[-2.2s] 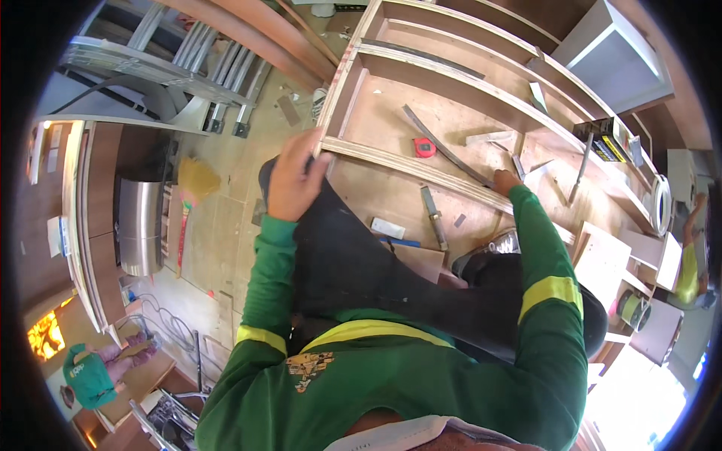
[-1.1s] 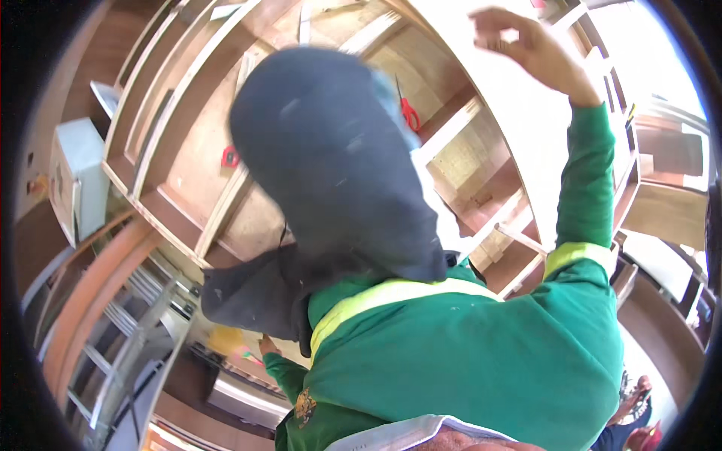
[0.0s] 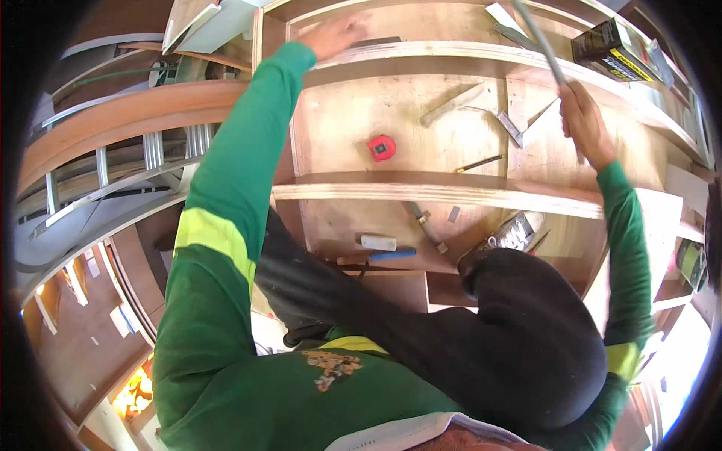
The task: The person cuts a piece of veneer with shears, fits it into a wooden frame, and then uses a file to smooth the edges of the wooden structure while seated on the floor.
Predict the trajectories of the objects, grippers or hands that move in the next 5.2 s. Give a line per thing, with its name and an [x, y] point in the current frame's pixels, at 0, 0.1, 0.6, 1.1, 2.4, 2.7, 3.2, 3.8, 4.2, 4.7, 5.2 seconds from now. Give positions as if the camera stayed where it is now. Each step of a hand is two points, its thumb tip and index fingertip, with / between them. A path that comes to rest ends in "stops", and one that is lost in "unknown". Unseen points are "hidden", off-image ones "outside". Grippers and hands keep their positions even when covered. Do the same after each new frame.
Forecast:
long gray metal file: [544, 45] [486, 38] [425, 31] [408, 47] [401, 42] [405, 53] [403, 33] [408, 48] [400, 55] [392, 61] [363, 41]
left hand: [370, 34]/[365, 26] [384, 3]/outside [401, 10]/[411, 3] [375, 23]/[389, 16] [374, 23]/[377, 17] [370, 35]/[377, 27] [379, 18]/[388, 10] [382, 33]/[387, 30] [350, 38]/[362, 27] [369, 51]/[370, 43] [373, 76]/[379, 61]
right hand: [560, 89]/[559, 102] [526, 89]/[525, 90] [431, 53]/[438, 67] [419, 55]/[427, 63] [418, 64]/[427, 74] [417, 76]/[432, 86] [432, 57]/[440, 63] [415, 58]/[425, 67] [410, 70]/[423, 81] [411, 82]/[424, 86] [391, 64]/[401, 73]

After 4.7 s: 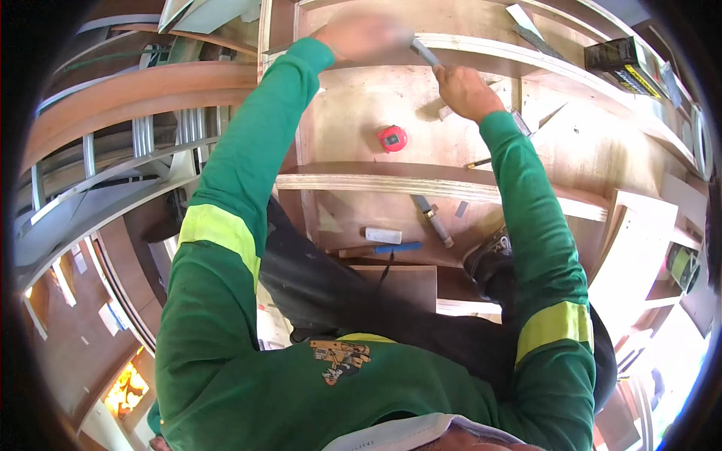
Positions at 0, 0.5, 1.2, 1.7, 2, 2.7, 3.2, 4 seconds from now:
long gray metal file: [422, 51] [391, 27] [400, 42] [389, 49] [381, 34] [370, 54] [358, 41] [352, 42]
left hand: [401, 38]/[399, 30] [402, 64]/[409, 49] [368, 26]/[372, 21] [367, 42]/[369, 36] [361, 31]/[368, 26] [348, 37]/[350, 31] [335, 19]/[338, 14] [317, 23]/[318, 16]
right hand: [437, 74]/[448, 80] [418, 54]/[425, 64] [416, 72]/[430, 75] [418, 70]/[427, 80] [404, 63]/[407, 66] [396, 75]/[407, 79] [378, 58]/[390, 65] [360, 52]/[377, 64]

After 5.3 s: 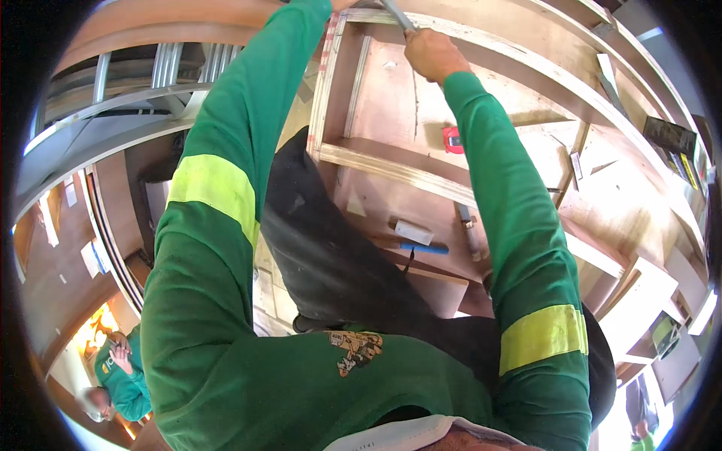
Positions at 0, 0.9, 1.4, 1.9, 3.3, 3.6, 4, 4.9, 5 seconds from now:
long gray metal file: [398, 16] [385, 33] [385, 39] [368, 30] [369, 25] outside [396, 25] [487, 58] [521, 80]
brown veneer strip: hidden [381, 66] [374, 54] [405, 94] [348, 101] [375, 106] [378, 109] [383, 114] [385, 113]
left hand: outside [352, 3]/outside [354, 8]/[372, 2] outside [351, 76]/[337, 50] [335, 79]/[324, 57] [341, 58]/[322, 43] [343, 62]/[333, 48] [343, 62]/[334, 50]
right hand: [411, 35]/[418, 46] [398, 63]/[406, 72] [396, 65]/[407, 79] [376, 37]/[394, 40] [382, 83]/[390, 45] [393, 39]/[399, 9] [414, 79]/[418, 46] [477, 110]/[495, 80] [495, 124]/[516, 93]

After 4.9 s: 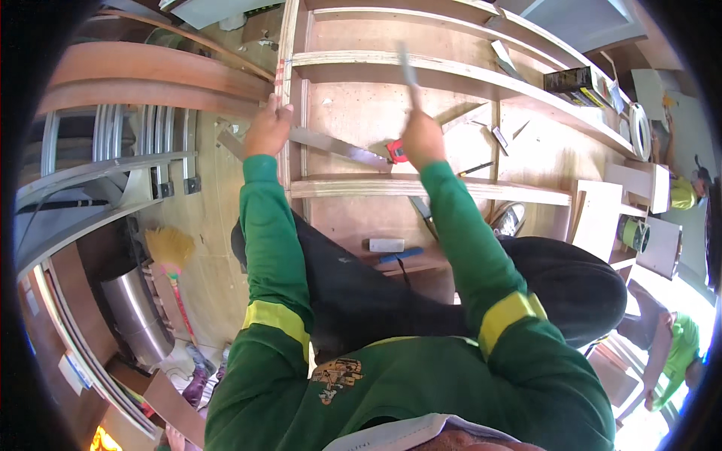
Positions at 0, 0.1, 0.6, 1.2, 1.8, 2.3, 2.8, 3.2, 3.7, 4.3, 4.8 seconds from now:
long gray metal file: [408, 74] [440, 84] [410, 55] [510, 129] [519, 159] [519, 177] [320, 160] [421, 156] [528, 176] [508, 189] [507, 196]
brown veneer strip: [333, 145] [335, 144] [333, 145] [317, 122] [327, 124] stops
left hand: [288, 107]/[273, 97] [289, 107]/[275, 98] [285, 103]/[265, 92] [270, 104]/[252, 85] [515, 148]/[510, 129] [504, 165]/[503, 161] [322, 141]/[307, 119] [389, 146]/[386, 135] [519, 147]/[521, 140] [506, 173]/[508, 155] [496, 175]/[501, 157]
right hand: [410, 119]/[418, 91] [428, 125]/[438, 96] [411, 91]/[412, 93] [519, 161]/[514, 159] [511, 186]/[508, 193] [528, 190]/[526, 187] [341, 207]/[340, 205] [460, 174]/[453, 168] [537, 195]/[532, 207] [511, 217]/[510, 211] [519, 217]/[514, 224]

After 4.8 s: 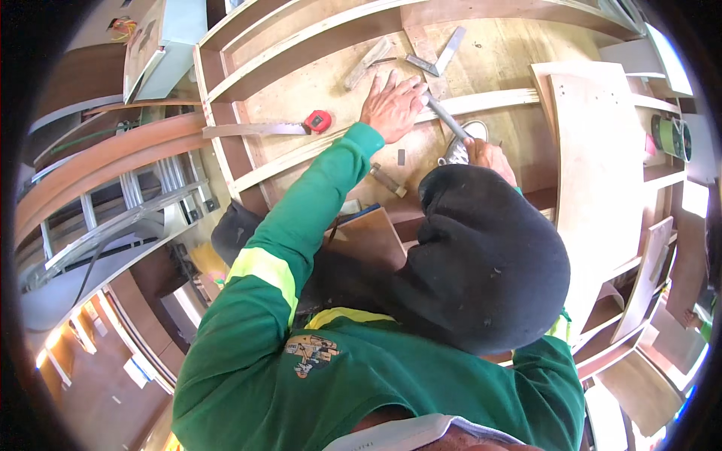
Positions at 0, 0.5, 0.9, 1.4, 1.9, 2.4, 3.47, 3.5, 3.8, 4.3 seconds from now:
long gray metal file: [447, 117] [445, 122] [429, 120] [423, 117] [443, 67] [408, 101] [415, 97] [410, 96] [415, 133] [401, 120]
left hand: [420, 100]/[423, 80] [417, 109]/[419, 87] [399, 113]/[403, 90] [389, 111]/[392, 87] [408, 71]/[410, 45] [383, 91]/[386, 72] [389, 80]/[393, 60] [387, 80]/[391, 61] [386, 117]/[390, 95] [376, 106]/[380, 87]
right hand: [468, 137]/[474, 148] [467, 136]/[473, 145] [451, 148]/[459, 151] [450, 137]/[458, 149] [483, 104]/[490, 110] [427, 123]/[436, 132] [432, 117]/[443, 129] [428, 116]/[440, 127] [432, 153]/[443, 162] [419, 143]/[431, 151]

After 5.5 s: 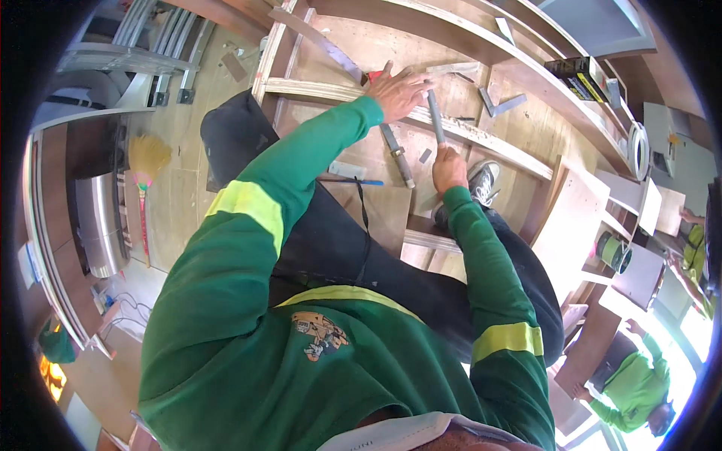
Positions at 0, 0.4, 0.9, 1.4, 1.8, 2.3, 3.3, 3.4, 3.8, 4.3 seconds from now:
long gray metal file: [435, 118] [441, 113] [436, 126] [412, 135] [406, 120] [393, 118] [373, 112] [373, 120] [361, 106] [354, 117]
left hand: [420, 98]/[431, 85] [430, 92]/[435, 81] [420, 100]/[428, 90] [393, 112]/[403, 99] [388, 95]/[400, 82] [369, 97]/[381, 81] [347, 93]/[359, 78] [344, 102]/[356, 86] [334, 89]/[346, 72] [326, 102]/[334, 84]
right hand: [443, 144]/[442, 158] [447, 140]/[448, 154] [440, 153]/[441, 164] [420, 162]/[423, 173] [414, 145]/[417, 158] [406, 143]/[411, 154] [390, 139]/[396, 152] [393, 143]/[399, 154] [379, 130]/[385, 140] [377, 137]/[387, 144]

